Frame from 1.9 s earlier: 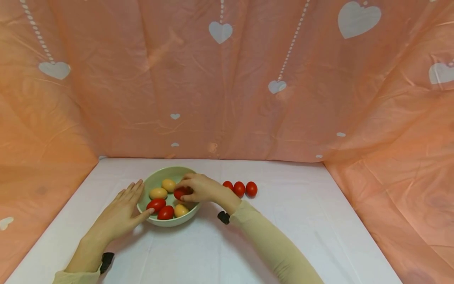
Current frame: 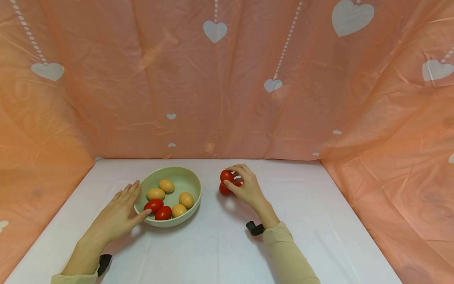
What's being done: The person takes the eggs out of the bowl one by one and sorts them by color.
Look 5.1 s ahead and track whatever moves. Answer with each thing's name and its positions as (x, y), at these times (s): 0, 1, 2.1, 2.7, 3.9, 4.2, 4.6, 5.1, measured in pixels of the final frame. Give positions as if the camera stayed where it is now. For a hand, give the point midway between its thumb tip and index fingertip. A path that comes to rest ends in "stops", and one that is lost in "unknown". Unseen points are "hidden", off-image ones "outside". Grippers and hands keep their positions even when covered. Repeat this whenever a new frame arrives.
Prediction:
red egg: (227, 177) (256, 173) (261, 187) stops
right hand: (222, 176) (251, 170) (257, 182) (256, 181) (250, 172) (243, 171) (232, 171) (214, 172)

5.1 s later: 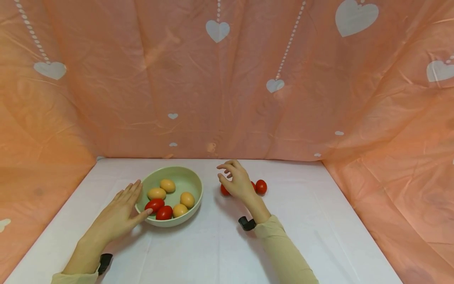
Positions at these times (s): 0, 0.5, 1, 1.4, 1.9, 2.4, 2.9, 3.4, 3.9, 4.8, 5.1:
red egg: (155, 206) (155, 206) (155, 206) (155, 206) (155, 206) (152, 207) (154, 206) (156, 204) (158, 200) (170, 191) (178, 187)
right hand: (215, 172) (197, 177) (181, 186) (169, 193) (159, 201) (150, 204) (149, 204) (152, 203) (152, 201) (165, 192) (173, 187)

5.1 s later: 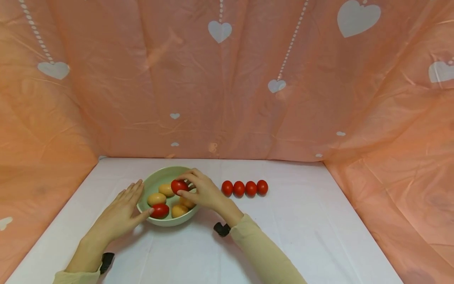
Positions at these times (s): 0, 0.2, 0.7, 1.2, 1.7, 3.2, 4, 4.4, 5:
red egg: (179, 187) (186, 184) (203, 179) (218, 176) (235, 173) (272, 173) (274, 184) stops
right hand: (174, 187) (181, 184) (198, 179) (214, 174) (231, 171) (269, 169) (271, 179) stops

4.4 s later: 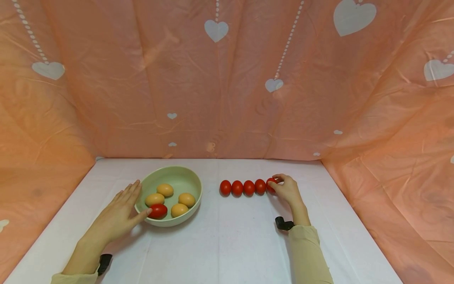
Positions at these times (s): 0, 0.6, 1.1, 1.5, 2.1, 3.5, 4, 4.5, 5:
right hand: (269, 181) (268, 181) (269, 181) (270, 176) (259, 169) (207, 170) (190, 177) (175, 187) (162, 198)

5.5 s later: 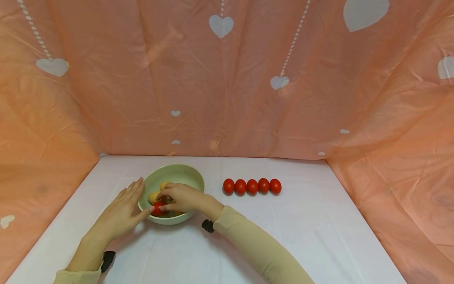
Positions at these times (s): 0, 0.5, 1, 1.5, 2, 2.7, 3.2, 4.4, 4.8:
red egg: (160, 208) (160, 209) (160, 208) (159, 201) (163, 190) (177, 181) (191, 178) (234, 169) (248, 167)
right hand: (156, 206) (154, 209) (156, 207) (155, 201) (158, 191) (173, 181) (188, 177) (231, 168) (246, 165)

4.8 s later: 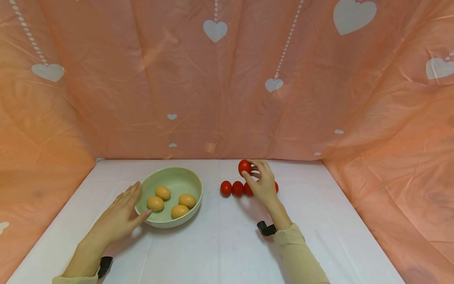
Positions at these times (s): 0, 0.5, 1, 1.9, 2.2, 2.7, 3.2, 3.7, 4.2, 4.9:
red egg: (245, 168) (269, 164) (284, 166) (287, 182) (286, 185) stops
right hand: (242, 167) (267, 162) (281, 163) (284, 177) (282, 180) (281, 183) (280, 182) (280, 182) (279, 172) (254, 166)

